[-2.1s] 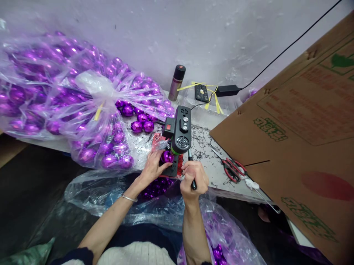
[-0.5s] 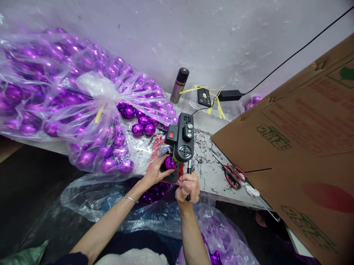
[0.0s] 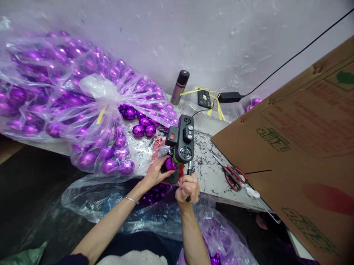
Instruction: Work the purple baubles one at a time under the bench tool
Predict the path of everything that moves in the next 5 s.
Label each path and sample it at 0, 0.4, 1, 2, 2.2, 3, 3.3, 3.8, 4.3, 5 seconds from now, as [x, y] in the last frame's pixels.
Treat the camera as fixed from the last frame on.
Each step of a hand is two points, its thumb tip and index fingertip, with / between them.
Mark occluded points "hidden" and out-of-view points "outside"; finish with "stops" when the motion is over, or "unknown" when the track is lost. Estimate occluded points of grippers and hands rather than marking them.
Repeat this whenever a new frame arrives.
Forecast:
shiny purple bauble: [171, 164] [171, 164] [168, 176] hidden hidden hidden hidden hidden hidden hidden
shiny purple bauble: [138, 131] [138, 131] [138, 131] [148, 153] [158, 163] [170, 166] stops
black-handled drill press lever: [188, 194] [188, 194] [200, 191] [197, 192] [197, 192] [195, 194] stops
left hand: [173, 171]/[171, 157] [173, 170]/[171, 157] [170, 186]/[169, 168] [154, 156]/[152, 146] [161, 163]/[162, 155] [170, 172]/[168, 159] [172, 169]/[170, 157] [171, 170]/[169, 156] [172, 173]/[171, 159] [172, 170]/[170, 157]
right hand: [187, 187]/[179, 189] [188, 188]/[178, 187] [197, 175]/[188, 187] [193, 177]/[185, 185] [193, 177]/[185, 187] [193, 179]/[184, 188] [192, 179]/[184, 188] stops

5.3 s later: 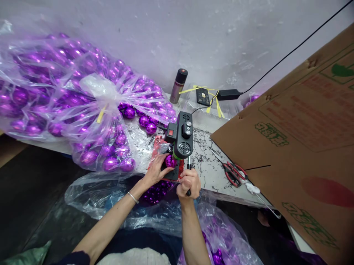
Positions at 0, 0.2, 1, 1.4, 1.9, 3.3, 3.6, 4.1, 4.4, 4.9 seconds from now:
shiny purple bauble: [170, 161] [171, 161] [171, 161] [171, 162] [165, 181] hidden hidden hidden hidden hidden
shiny purple bauble: [151, 128] [151, 128] [151, 128] [151, 128] [151, 128] [170, 162] stops
left hand: [172, 168]/[170, 155] [172, 168]/[170, 155] [172, 167]/[170, 155] [172, 168]/[170, 155] [166, 189]/[164, 165] [170, 169]/[167, 156] [171, 169]/[169, 156] [174, 169]/[171, 154] stops

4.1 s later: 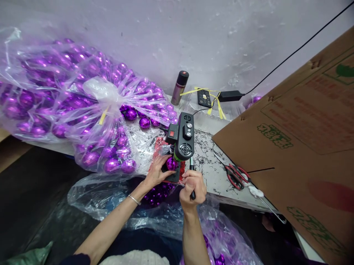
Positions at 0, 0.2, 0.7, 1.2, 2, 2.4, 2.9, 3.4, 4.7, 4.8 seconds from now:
shiny purple bauble: [144, 123] [144, 123] [144, 123] [144, 123] [143, 122] [143, 122] [161, 159] [169, 161] [172, 164] [172, 164]
black-handled drill press lever: [192, 191] [189, 191] [188, 191] [190, 192] [194, 191] [193, 190] [200, 187] [198, 190] [188, 191] [188, 192]
left hand: [175, 171]/[172, 156] [175, 171]/[172, 156] [175, 170]/[172, 156] [176, 171]/[173, 156] [148, 125]/[142, 118] [147, 119]/[142, 118] [162, 160]/[161, 150] [172, 168]/[168, 155] [174, 170]/[171, 156] [174, 170]/[171, 156]
right hand: [190, 179]/[181, 184] [188, 182]/[179, 184] [189, 184]/[179, 185] [192, 181]/[182, 186] [192, 177]/[183, 186] [191, 177]/[182, 186] [195, 172]/[187, 181] [193, 174]/[184, 182] [189, 184]/[179, 186] [189, 185]/[179, 187]

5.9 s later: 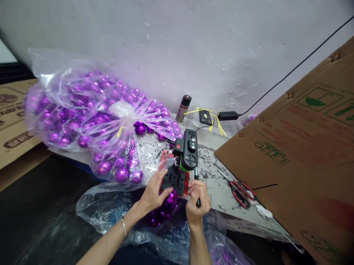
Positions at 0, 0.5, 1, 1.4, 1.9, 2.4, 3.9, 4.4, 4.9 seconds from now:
shiny purple bauble: [161, 136] [160, 135] [163, 164] [169, 172] [177, 174] [176, 176] [171, 195] hidden hidden
shiny purple bauble: hidden hidden hidden hidden hidden hidden [172, 143] [168, 146] [164, 149]
black-handled drill press lever: [198, 199] [196, 198] [203, 194] [204, 195] [203, 196] [193, 200] [198, 199] [196, 199] [200, 198]
left hand: [170, 186]/[167, 169] [166, 141]/[166, 134] [164, 160]/[165, 159] [172, 171]/[169, 166] [179, 180]/[175, 168] [180, 180]/[174, 168] [169, 180]/[169, 167] unknown
right hand: [196, 186]/[188, 195] [195, 186]/[188, 196] [200, 179]/[191, 188] [200, 178]/[192, 188] [199, 180]/[191, 188] [193, 191]/[184, 193] [196, 186]/[188, 194] [195, 187]/[186, 196] [197, 184]/[189, 192]

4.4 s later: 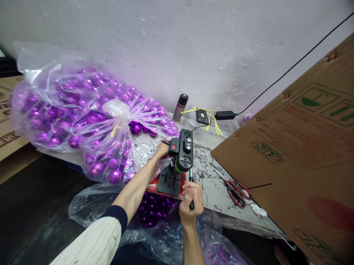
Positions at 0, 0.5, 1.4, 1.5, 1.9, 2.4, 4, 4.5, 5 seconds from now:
shiny purple bauble: [164, 146] [160, 149] [172, 175] [172, 176] [172, 176] [172, 176] hidden hidden hidden
shiny purple bauble: hidden hidden hidden hidden hidden hidden hidden [157, 147] [161, 160]
black-handled drill press lever: [191, 202] [195, 201] [199, 198] [198, 198] [191, 202] [188, 203] [191, 202] [192, 201] [194, 200]
right hand: [190, 189]/[181, 198] [192, 186]/[184, 195] [195, 182]/[186, 190] [195, 183]/[186, 190] [190, 190]/[182, 195] [189, 196]/[180, 198] [191, 189]/[182, 199] [191, 188]/[183, 197] [192, 186]/[184, 195]

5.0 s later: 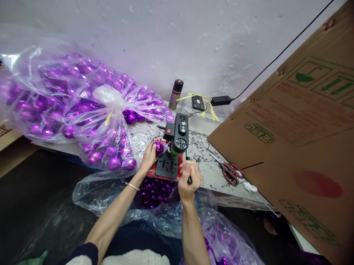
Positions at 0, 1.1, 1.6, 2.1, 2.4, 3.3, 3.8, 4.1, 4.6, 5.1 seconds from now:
shiny purple bauble: [159, 148] [167, 160] [169, 161] [171, 163] [171, 163] [167, 166] hidden hidden hidden hidden
shiny purple bauble: [131, 117] [131, 117] [131, 117] [131, 117] [131, 117] [131, 117] [130, 116] [131, 117] [146, 145] [167, 159]
left hand: [155, 144]/[157, 142] [171, 166]/[167, 153] [173, 167]/[169, 154] [173, 168]/[169, 155] [173, 169]/[170, 155] [168, 175]/[166, 161] [142, 121]/[139, 116] [141, 122]/[137, 120] [149, 142]/[148, 143] [170, 166]/[166, 153]
right hand: [187, 166]/[179, 174] [190, 160]/[183, 168] [188, 164]/[181, 171] [185, 173]/[176, 177] [186, 175]/[177, 179] [190, 165]/[182, 173] [185, 170]/[178, 177] [184, 170]/[178, 176] [189, 163]/[182, 172] [188, 164]/[181, 173]

